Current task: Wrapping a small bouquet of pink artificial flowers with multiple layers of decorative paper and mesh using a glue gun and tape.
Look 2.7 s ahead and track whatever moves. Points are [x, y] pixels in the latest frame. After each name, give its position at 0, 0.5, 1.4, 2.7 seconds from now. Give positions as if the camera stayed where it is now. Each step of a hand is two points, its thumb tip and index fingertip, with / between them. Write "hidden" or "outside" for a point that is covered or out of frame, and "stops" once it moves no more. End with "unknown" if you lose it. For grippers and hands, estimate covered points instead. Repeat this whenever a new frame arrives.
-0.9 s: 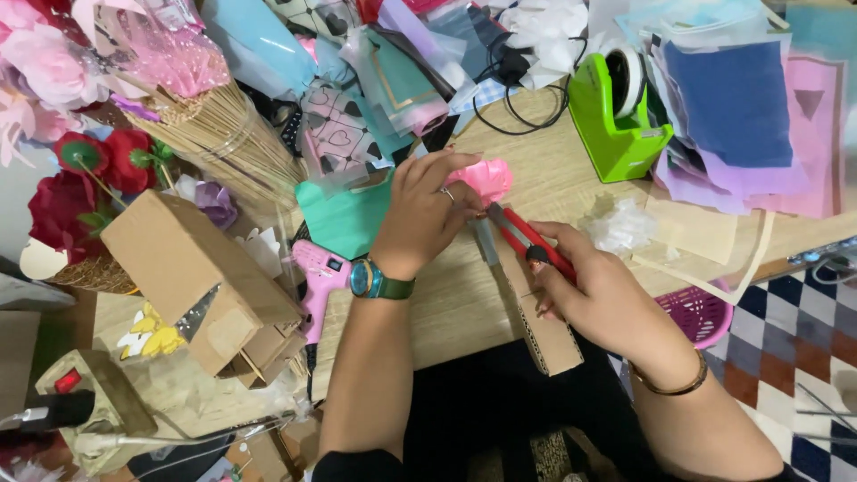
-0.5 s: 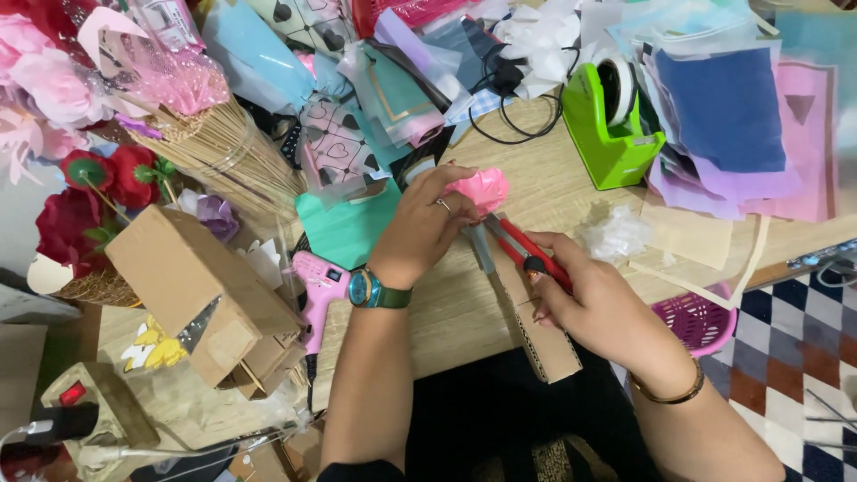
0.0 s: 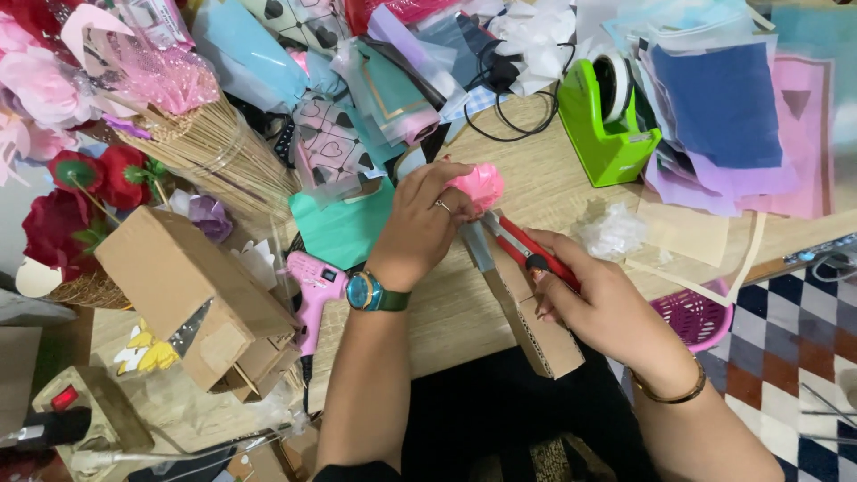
red utility knife: [532, 249] [531, 248] [529, 248] [709, 90]
left hand: [473, 213]/[466, 213] [476, 205]/[467, 205] [474, 205]/[473, 204] [610, 200]/[590, 191]
right hand: [542, 274]/[519, 231] [540, 274]/[519, 233] [542, 274]/[522, 234] [708, 111]/[709, 127]

